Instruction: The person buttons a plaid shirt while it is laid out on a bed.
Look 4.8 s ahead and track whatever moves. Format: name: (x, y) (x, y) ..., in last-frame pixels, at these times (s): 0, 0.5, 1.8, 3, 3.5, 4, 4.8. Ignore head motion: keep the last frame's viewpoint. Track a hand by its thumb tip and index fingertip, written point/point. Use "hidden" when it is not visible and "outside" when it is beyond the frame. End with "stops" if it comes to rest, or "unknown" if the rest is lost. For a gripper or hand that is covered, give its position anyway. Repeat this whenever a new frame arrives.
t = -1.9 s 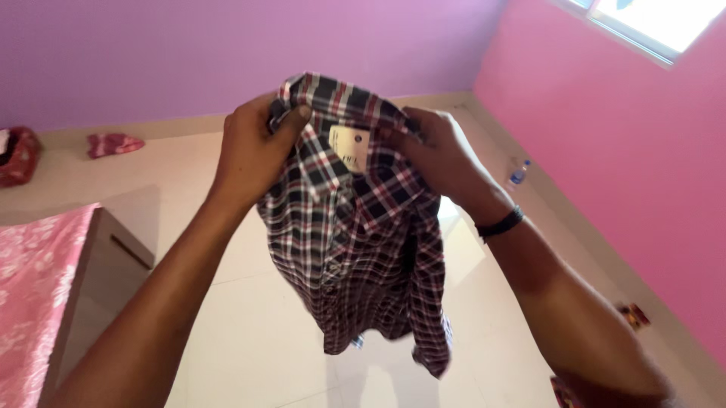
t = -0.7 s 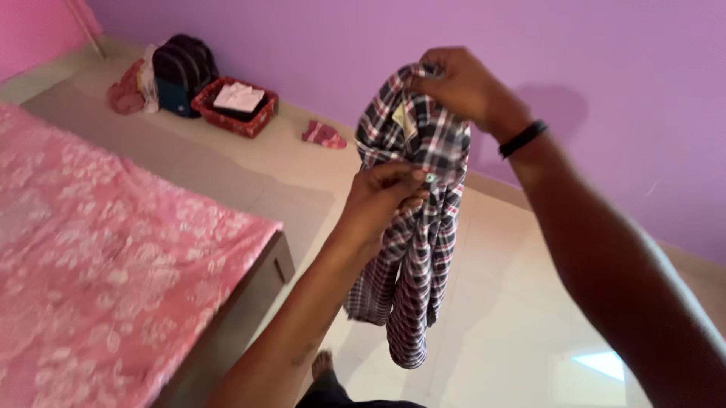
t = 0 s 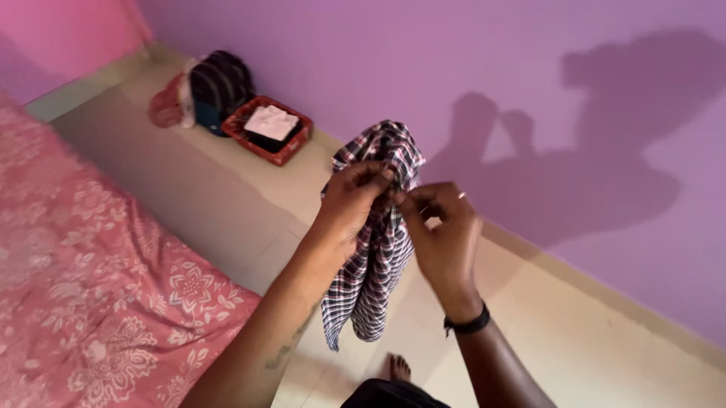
plaid shirt: (374, 238) (356, 140) (185, 4) outside outside (26, 169) (6, 181)
left hand: (389, 172)/(395, 174) (336, 91)/(336, 93) outside outside outside (4, 189)/(6, 188) outside
right hand: (401, 199)/(408, 194) (348, 94)/(347, 89) outside outside outside outside outside

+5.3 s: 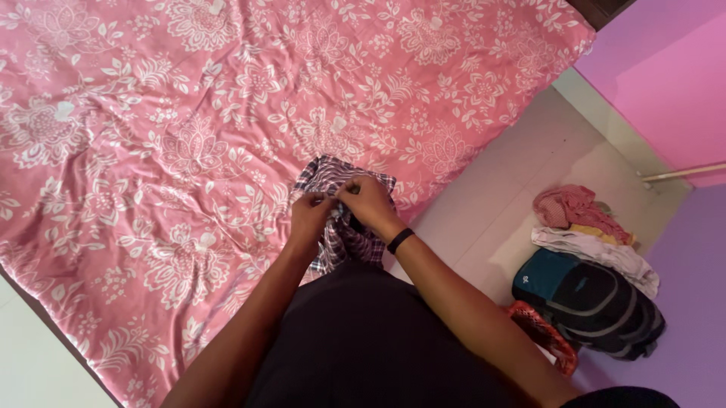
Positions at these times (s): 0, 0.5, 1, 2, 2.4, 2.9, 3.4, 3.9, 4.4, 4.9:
plaid shirt: (343, 221) (339, 214) (329, 205) (317, 194) (321, 205) (321, 200) (315, 204) stops
left hand: (333, 200)/(335, 199) (327, 191)/(322, 187) (309, 144)/(300, 136) (304, 191)/(275, 170) (327, 247)/(305, 254) (252, 247)/(247, 253) (287, 236)/(282, 230) (303, 234)/(300, 234) (308, 240)/(305, 241) (309, 238)/(306, 240)
right hand: (340, 193)/(342, 194) (333, 188)/(335, 189) (346, 145)/(340, 147) (349, 148)/(354, 152) (348, 231)/(353, 231) (316, 251)/(320, 251) (315, 239)/(309, 231) (311, 233)/(310, 232) (315, 238)/(313, 239) (311, 233)/(312, 238)

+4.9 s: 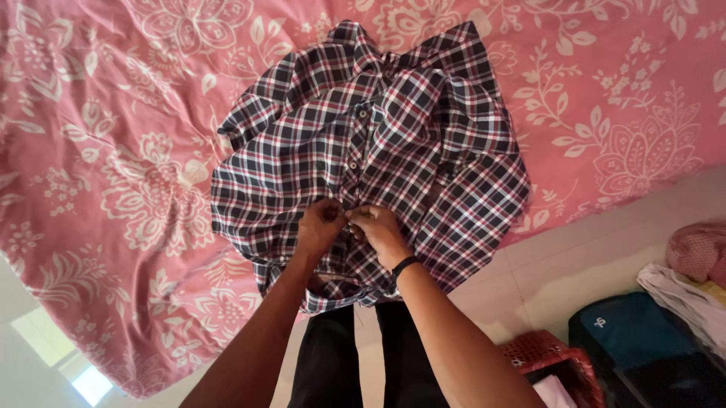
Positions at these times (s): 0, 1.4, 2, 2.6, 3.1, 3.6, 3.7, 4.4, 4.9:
left hand: (345, 217)/(340, 212) (332, 216)/(334, 218) (342, 207)/(334, 197) (345, 179)/(348, 178) (345, 173)/(342, 171) (338, 180)/(335, 181) (338, 179)/(333, 183) (362, 138)/(353, 136) (360, 141)/(355, 138)
right hand: (350, 214)/(349, 219) (340, 222)/(340, 220) (353, 194)/(355, 183) (355, 179)/(352, 181) (355, 173)/(355, 177) (350, 196)/(349, 178) (358, 193)/(357, 178) (374, 146)/(371, 136) (373, 148)/(369, 140)

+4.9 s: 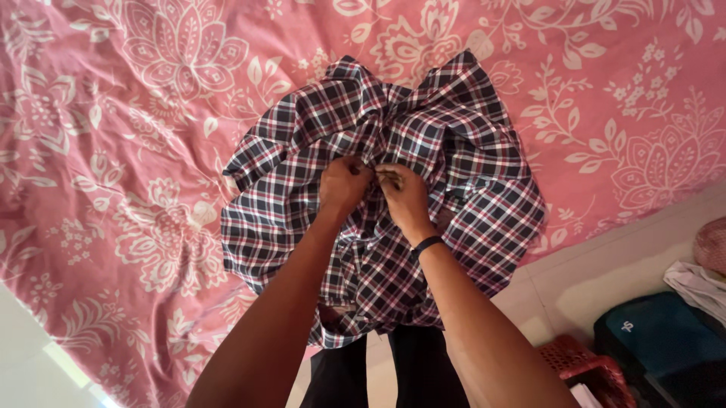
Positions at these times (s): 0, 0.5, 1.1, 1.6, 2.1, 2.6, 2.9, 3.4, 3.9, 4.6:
left hand: (368, 170)/(362, 166) (370, 173)/(361, 165) (368, 174)/(365, 168) (370, 180)/(364, 172) (357, 181)/(354, 174) (360, 182)/(355, 182) (358, 181)/(353, 180) (357, 175)/(354, 172) (364, 178)/(359, 174) (389, 138)/(382, 129)
right hand: (381, 177)/(376, 169) (382, 178)/(378, 171) (379, 179)/(375, 172) (377, 183)/(376, 184) (364, 193)/(362, 185) (372, 186)/(369, 185) (368, 187)/(363, 183) (374, 187)/(363, 182) (373, 188)/(373, 184) (403, 168)/(402, 158)

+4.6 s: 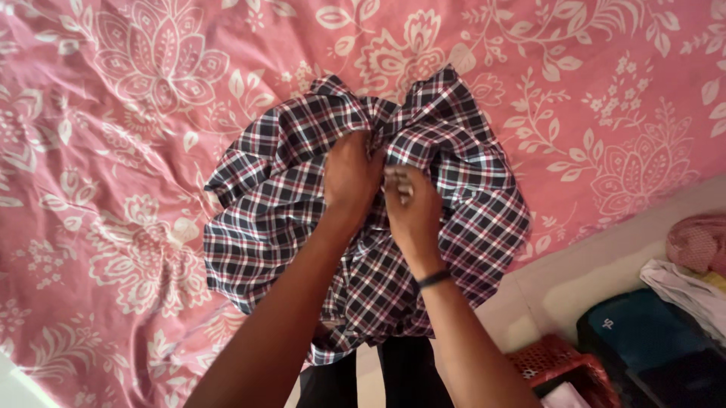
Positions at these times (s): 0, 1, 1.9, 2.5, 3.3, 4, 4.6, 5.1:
plaid shirt: (369, 218) (371, 222) (369, 228) (369, 257) outside hidden hidden (378, 248)
left hand: (376, 153)/(369, 143) (370, 167)/(364, 164) (318, 107)/(299, 109) (338, 225)/(323, 218) (252, 335)/(259, 316) unknown
right hand: (390, 182)/(390, 172) (379, 166)/(376, 168) (447, 173)/(456, 173) (472, 228)/(474, 211) outside unknown

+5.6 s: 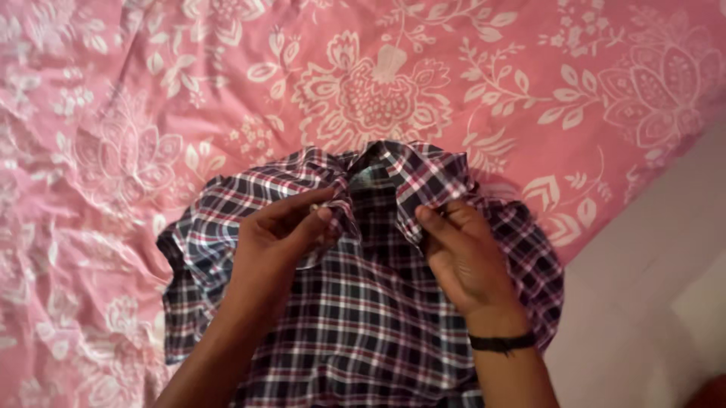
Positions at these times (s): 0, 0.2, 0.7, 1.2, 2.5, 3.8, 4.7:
plaid shirt: (363, 289) (334, 301) (306, 304) (223, 302) outside outside outside
left hand: (320, 214)/(328, 195) (306, 224)/(324, 204) (226, 252)/(257, 235) outside/(0, 177) outside outside outside
right hand: (419, 209)/(426, 216) (365, 260)/(369, 241) (368, 241)/(381, 209) (251, 185)/(269, 192) outside outside (10, 373)/(22, 350)

